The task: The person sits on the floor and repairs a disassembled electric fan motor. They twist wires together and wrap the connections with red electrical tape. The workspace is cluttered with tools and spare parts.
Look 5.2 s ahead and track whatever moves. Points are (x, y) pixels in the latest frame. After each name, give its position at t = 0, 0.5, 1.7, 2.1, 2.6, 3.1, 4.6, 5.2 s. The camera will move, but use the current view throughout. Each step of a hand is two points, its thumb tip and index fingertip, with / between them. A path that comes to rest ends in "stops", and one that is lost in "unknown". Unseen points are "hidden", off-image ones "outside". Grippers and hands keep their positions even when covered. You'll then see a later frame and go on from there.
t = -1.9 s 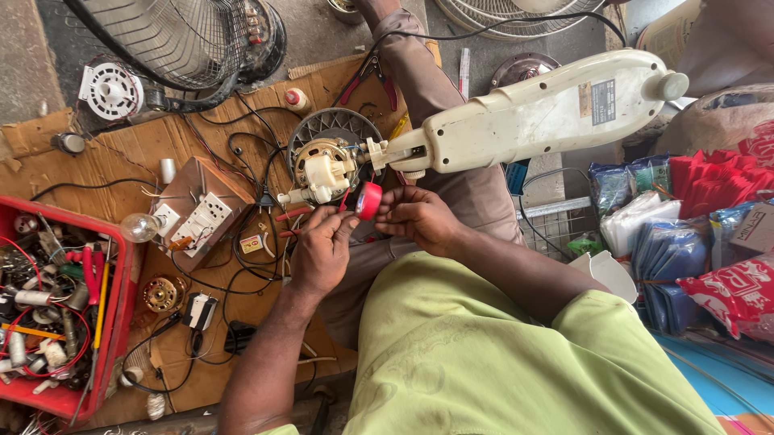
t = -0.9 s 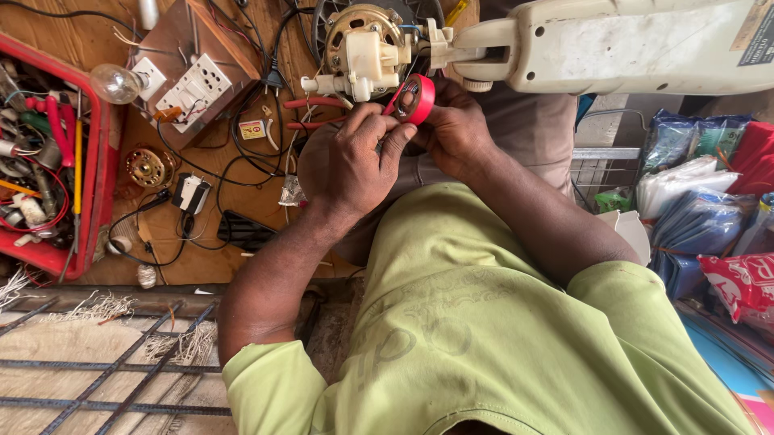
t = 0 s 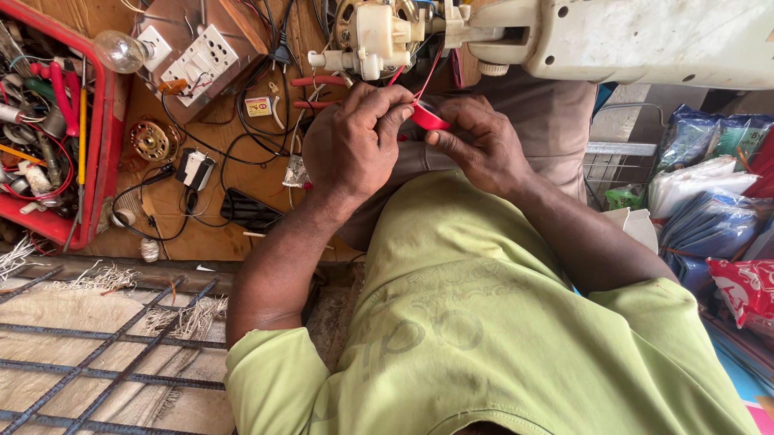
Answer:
red electrical tape roll: (427, 117) (427, 82) (420, 78) (427, 101) (433, 117) (444, 81) (454, 79) (435, 90)
red motor wires: (411, 92) (398, 84) (399, 80) (411, 79) (417, 91) hidden (422, 83) (417, 78)
left hand: (410, 108)/(409, 99) (413, 106)/(404, 110) (407, 89)/(401, 113) (407, 93)/(398, 107) (410, 108)/(410, 95) (445, 107)/(444, 102) (445, 112)/(430, 113) (432, 79)/(419, 112)
right hand: (430, 143)/(436, 126) (463, 106)/(455, 79) (446, 103)/(432, 65) (434, 133)/(433, 107) (440, 148)/(446, 125) (497, 102)/(493, 71) (507, 96)/(501, 71) (429, 121)/(436, 103)

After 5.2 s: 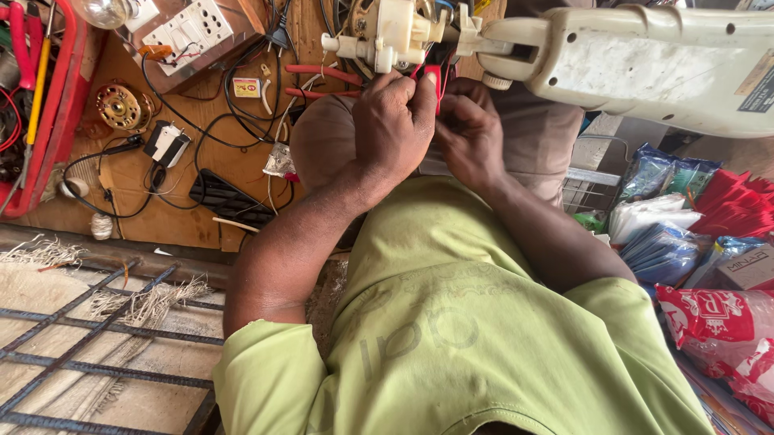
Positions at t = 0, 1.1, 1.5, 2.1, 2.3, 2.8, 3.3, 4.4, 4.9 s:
red electrical tape roll: (432, 88) (446, 72) (436, 79) (436, 115) (440, 116) (439, 116) (437, 121) hidden hidden
red motor wires: (417, 73) (413, 77) (412, 80) (419, 88) (418, 102) (408, 101) (423, 89) (430, 99) (424, 95)
left hand: (433, 76)/(415, 107) (443, 104)/(426, 107) (430, 96)/(419, 110) (415, 94)/(405, 106) (405, 110)/(405, 107) (375, 124)/(383, 98) (415, 103)/(414, 96) (429, 123)/(427, 113) (402, 105)/(408, 98)
right hand: (421, 118)/(430, 102) (459, 110)/(464, 90) (456, 99)/(448, 93) (431, 134)/(444, 113) (443, 137)/(450, 116) (438, 137)/(441, 131) (426, 132)/(426, 105) (494, 181)/(500, 165) (479, 144)/(484, 123)

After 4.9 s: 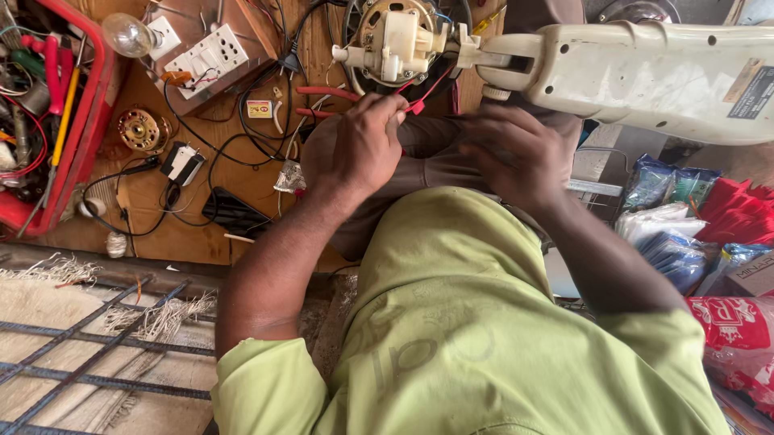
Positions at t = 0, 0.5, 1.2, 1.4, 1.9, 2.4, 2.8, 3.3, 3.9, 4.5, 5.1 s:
left hand: (397, 114)/(402, 107) (405, 105)/(405, 110) (412, 111)/(415, 100) (412, 110)/(414, 101) (414, 118)/(417, 110) (417, 123)/(419, 118) (415, 119)/(417, 106) (415, 118)/(419, 107) (417, 121)/(423, 108) (380, 130)/(374, 120) (370, 132)/(375, 117)
right hand: (470, 148)/(473, 128) (426, 112)/(417, 95) (423, 113)/(424, 101) (427, 114)/(425, 102) (429, 119)/(422, 106) (424, 124)/(424, 113) (430, 118)/(425, 110) (432, 116)/(426, 107) (429, 119)/(431, 113) (450, 137)/(448, 125) (468, 36)/(464, 26)

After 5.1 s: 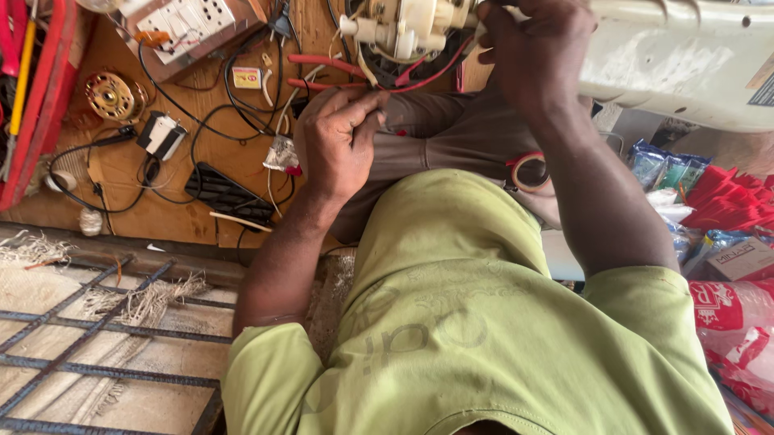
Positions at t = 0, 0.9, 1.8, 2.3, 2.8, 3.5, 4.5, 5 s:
blue and black motor wires: (469, 36) (451, 90) (442, 83) stops
left hand: (376, 111)/(383, 95) (423, 102)/(439, 92) (413, 104)/(429, 78) (418, 97)/(430, 81) (418, 94)/(428, 85) (418, 97)/(430, 87) (409, 99)/(428, 87) (411, 95)/(426, 89)
right hand: (488, 6)/outside (453, 112)/(450, 109) (439, 108)/(435, 101) (436, 107)/(433, 97) (431, 110)/(427, 100) (436, 98)/(424, 106) (431, 100)/(429, 112) (443, 106)/(433, 105)

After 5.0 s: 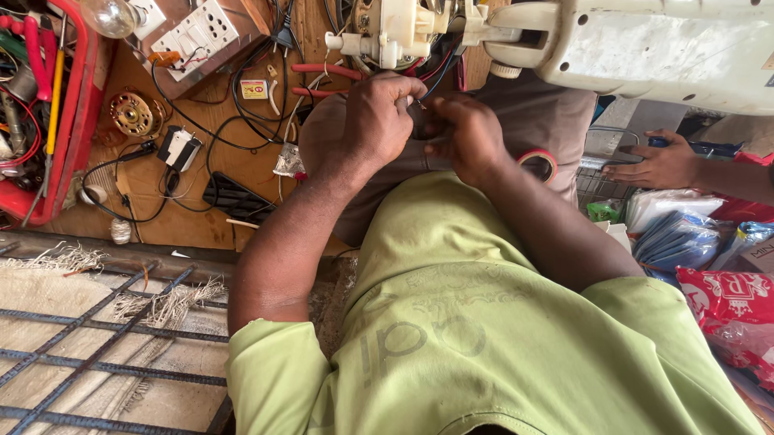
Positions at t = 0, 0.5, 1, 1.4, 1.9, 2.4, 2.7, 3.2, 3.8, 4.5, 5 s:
left hand: (406, 95)/(420, 88) (413, 95)/(422, 79) stops
right hand: (439, 104)/(430, 104) (424, 102)/(430, 98) (439, 115)/(441, 88) (428, 99)/(434, 96) (428, 116)/(436, 91) (427, 101)/(424, 97) (425, 114)/(434, 94) (428, 112)/(432, 94) (422, 107)/(425, 97) (427, 106)/(426, 106) (424, 102)/(426, 109)

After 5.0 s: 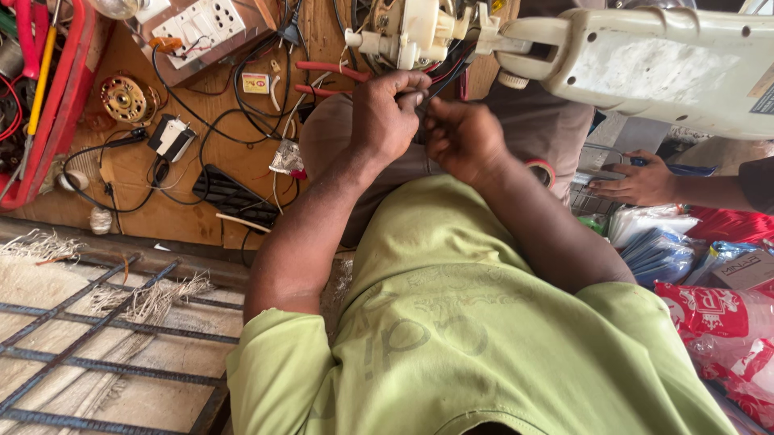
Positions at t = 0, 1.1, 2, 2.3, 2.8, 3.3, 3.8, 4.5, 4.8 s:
red electrical tape roll: (538, 174) (538, 174) (538, 174) (538, 174) (538, 174) (538, 174) (538, 174) (536, 179) (590, 124)
left hand: (417, 93)/(427, 80) (411, 104)/(423, 85) (409, 106)/(414, 83) (412, 105)/(414, 83) (430, 114)/(421, 91) (412, 104)/(418, 87) (415, 105)/(415, 93) (411, 101)/(413, 97) (418, 104)/(418, 96)
right hand: (430, 107)/(431, 114) (442, 97)/(437, 108) (440, 92)/(428, 96) (444, 88)/(432, 96) (433, 98)/(428, 95) (429, 103)/(427, 107) (421, 106)/(417, 110) (531, 203)/(531, 190) (577, 155)/(585, 136)

